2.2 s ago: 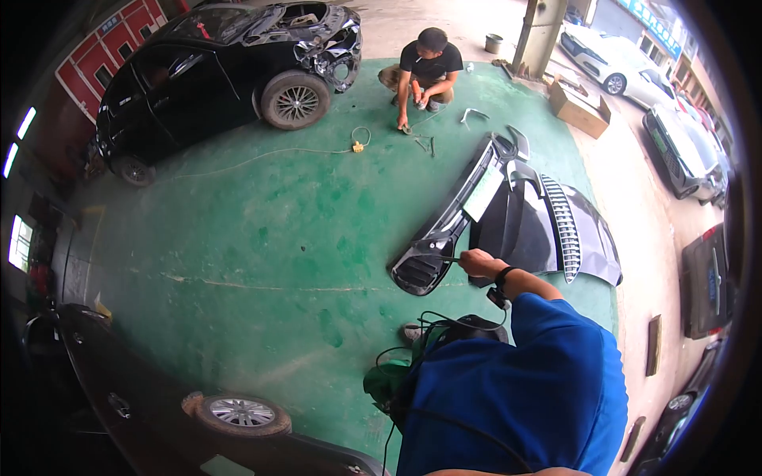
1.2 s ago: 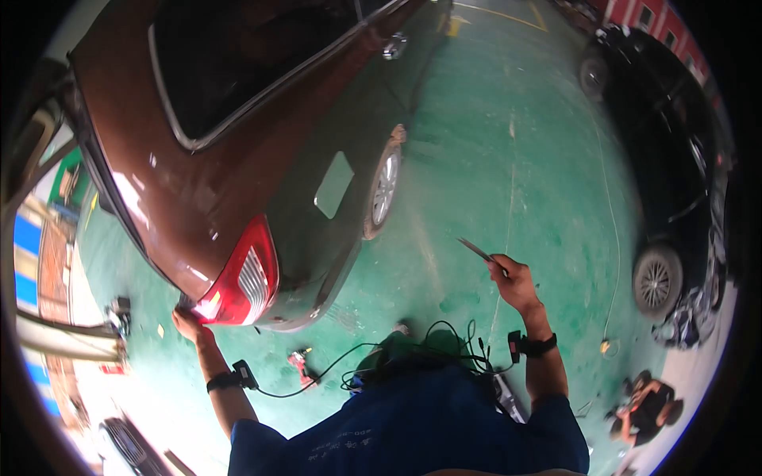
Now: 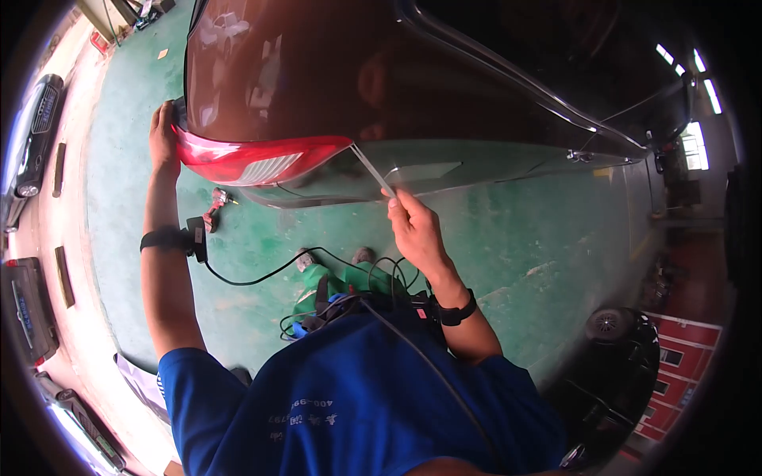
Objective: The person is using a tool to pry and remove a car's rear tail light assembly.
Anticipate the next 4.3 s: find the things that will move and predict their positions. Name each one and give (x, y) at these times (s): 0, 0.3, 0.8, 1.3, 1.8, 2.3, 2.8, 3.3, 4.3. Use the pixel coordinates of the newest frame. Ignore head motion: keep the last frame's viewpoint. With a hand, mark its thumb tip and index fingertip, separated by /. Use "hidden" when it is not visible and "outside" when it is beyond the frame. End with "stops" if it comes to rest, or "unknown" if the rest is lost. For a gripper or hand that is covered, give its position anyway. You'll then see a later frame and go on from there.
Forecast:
flat metal pry tool: (381, 181) (380, 176) (374, 176) (367, 177) (371, 173) (361, 176) stops
left hand: (165, 104)/(172, 100) (166, 104)/(173, 100) (167, 102)/(175, 100) (168, 103)/(176, 101) (170, 104)/(178, 102) (172, 104)/(179, 103) (170, 103)/(178, 102) (287, 244)/(305, 224) (288, 224)/(318, 201)
right hand: (394, 201)/(387, 191) (394, 199)/(387, 194) (380, 193)/(371, 196) (370, 193)/(365, 198) (380, 186)/(372, 193) (360, 198)/(360, 205) (353, 201)/(355, 206) (352, 201)/(353, 203) (353, 193)/(352, 201)

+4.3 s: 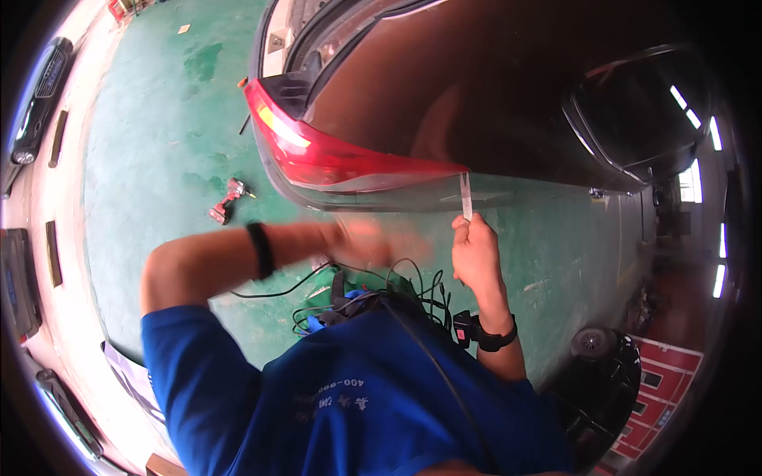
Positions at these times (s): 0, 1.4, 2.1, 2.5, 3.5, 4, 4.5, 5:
flat metal pry tool: (467, 206) (473, 203) (479, 200) (475, 197) hidden (474, 200) (478, 200) (479, 196)
left hand: (393, 242)/(419, 221) (397, 192)/(432, 186) (381, 188)/(423, 184) (386, 195)/(420, 184) (401, 227)/(433, 230) (384, 205)/(415, 198) (389, 187)/(423, 186) (391, 190)/(425, 186)
right hand: (464, 221)/(456, 226) (478, 218)/(473, 222) (487, 202)/(489, 216) (481, 199)/(482, 213) unknown

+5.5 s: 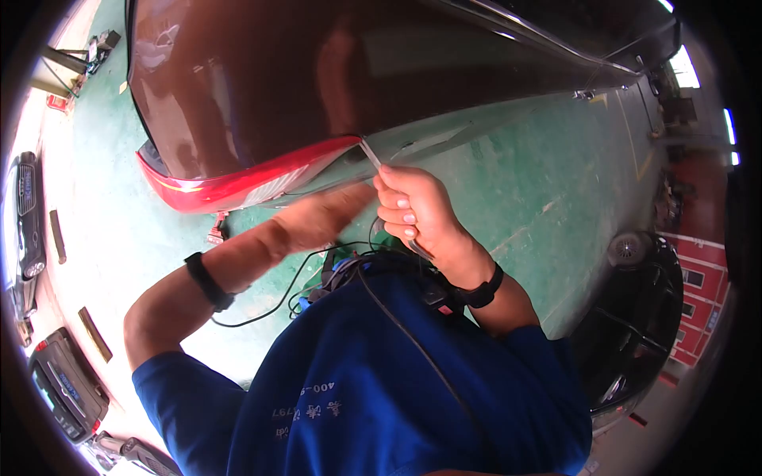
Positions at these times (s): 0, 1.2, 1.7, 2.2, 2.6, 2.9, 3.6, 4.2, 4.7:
flat metal pry tool: (377, 164) (383, 162) (383, 160) (378, 159) (379, 160) (395, 164) (316, 193) (381, 216) hidden
left hand: (337, 204)/(368, 193) (302, 219)/(322, 189) (334, 197)/(369, 183) (314, 212)/(333, 177) (293, 192)/(327, 173) (290, 230)/(300, 193) (159, 158)/(155, 104) (155, 139)/(170, 128) (155, 138)/(169, 135)
right hand: (386, 166)/(386, 189) (388, 158)/(389, 180) (386, 158)/(390, 181) (384, 158)/(387, 181) (385, 159)/(388, 183) (408, 172)/(407, 193) (360, 163)/(366, 152) (380, 208)/(373, 201) (381, 231)/(381, 219)

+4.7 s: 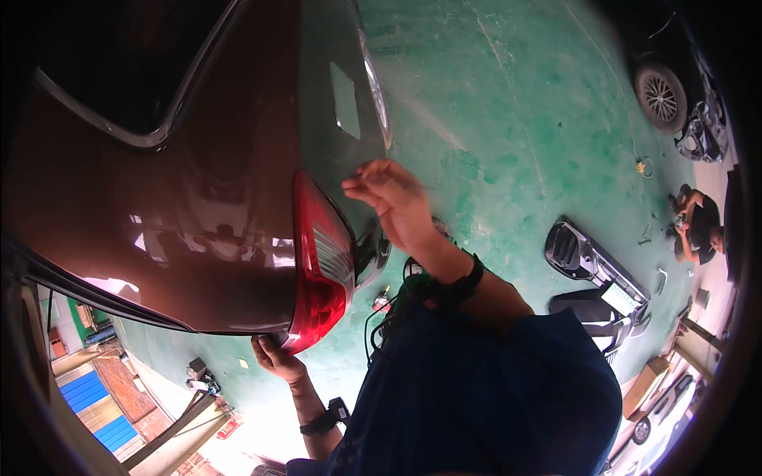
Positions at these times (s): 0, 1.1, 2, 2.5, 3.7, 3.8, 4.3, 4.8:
flat metal pry tool: hidden hidden (373, 146) (377, 158) (376, 154) (376, 153) (379, 148) (317, 285)
left hand: (260, 338)/(266, 327) (257, 338)/(266, 325) (255, 338)/(268, 326) (255, 337)/(269, 327) (375, 289)/(394, 250) (361, 289)/(377, 247) (333, 297)/(351, 253) (370, 333)/(337, 289)
right hand: (375, 176)/(365, 173) (346, 190)/(335, 200) (344, 144)/(347, 169) (346, 152)/(345, 177) (337, 157)/(346, 177) (337, 161)/(349, 175) (336, 162)/(345, 181) (355, 269)/(359, 271)

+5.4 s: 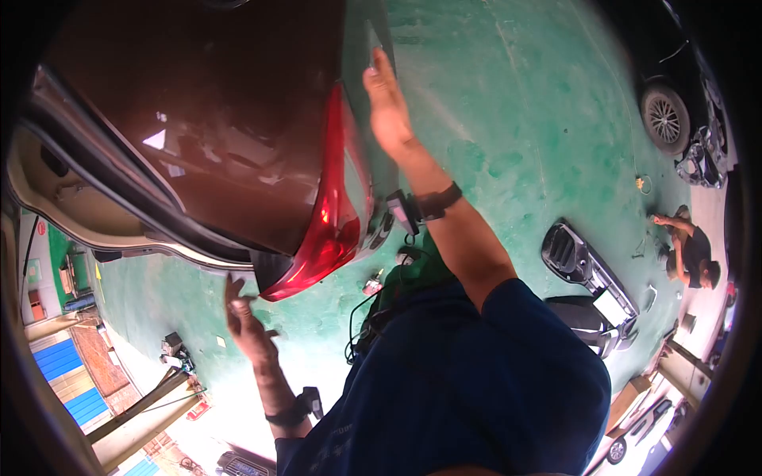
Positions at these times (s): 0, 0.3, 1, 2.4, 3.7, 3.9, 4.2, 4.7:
flat metal pry tool: (269, 333) (276, 329) (292, 320) (316, 351) (348, 346) (338, 319) (350, 318) (340, 341)
red tail light assembly: (336, 212) (331, 221) (332, 222) (340, 244) (438, 245) (441, 243) (442, 246) (414, 271)
left hand: (239, 294)/(235, 276) (296, 285)/(261, 264) (286, 283)/(272, 269) (284, 315)/(278, 298) (327, 318)/(337, 307) (328, 273)/(333, 265) (327, 267)/(344, 259) (326, 299)/(340, 291)
right hand: (369, 77)/(379, 58) (337, 117)/(351, 88) (340, 129)/(352, 95) (318, 215)/(351, 153) (505, 201)/(477, 129) (504, 200)/(473, 126) (494, 206)/(466, 133) (468, 209)/(437, 173)

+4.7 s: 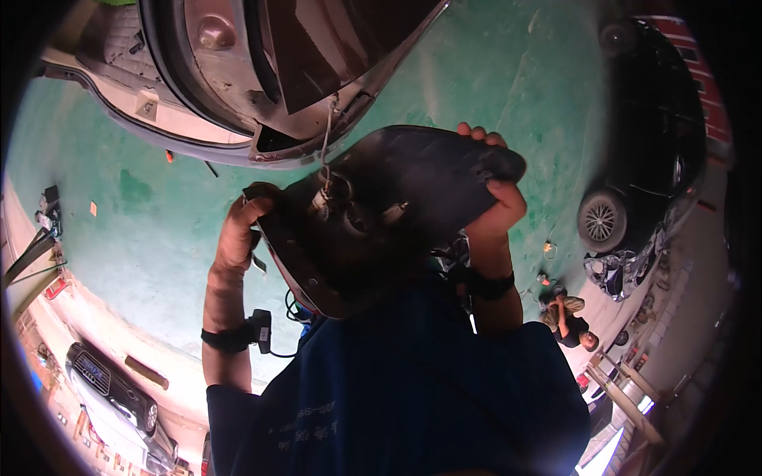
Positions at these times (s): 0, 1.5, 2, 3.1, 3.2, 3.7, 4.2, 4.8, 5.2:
red tail light assembly: (379, 212) (390, 214) (385, 214) (404, 222) (404, 221) (385, 227) (364, 238) (348, 200) (334, 153)
left hand: (262, 201)/(279, 196) (285, 198)/(302, 194) (276, 197)/(295, 191) (275, 174)/(302, 184) (275, 175)/(302, 185) (258, 179)/(287, 189) (236, 188)/(273, 191) (227, 214)/(254, 186) (229, 203)/(246, 164)
right hand: (497, 185)/(489, 135) (530, 185)/(517, 136) (518, 181)/(504, 134) (508, 193)/(510, 155) (510, 193)/(511, 153) (509, 188)/(500, 147) (510, 178)/(498, 151) (504, 123)/(488, 120) (483, 67)/(462, 66)

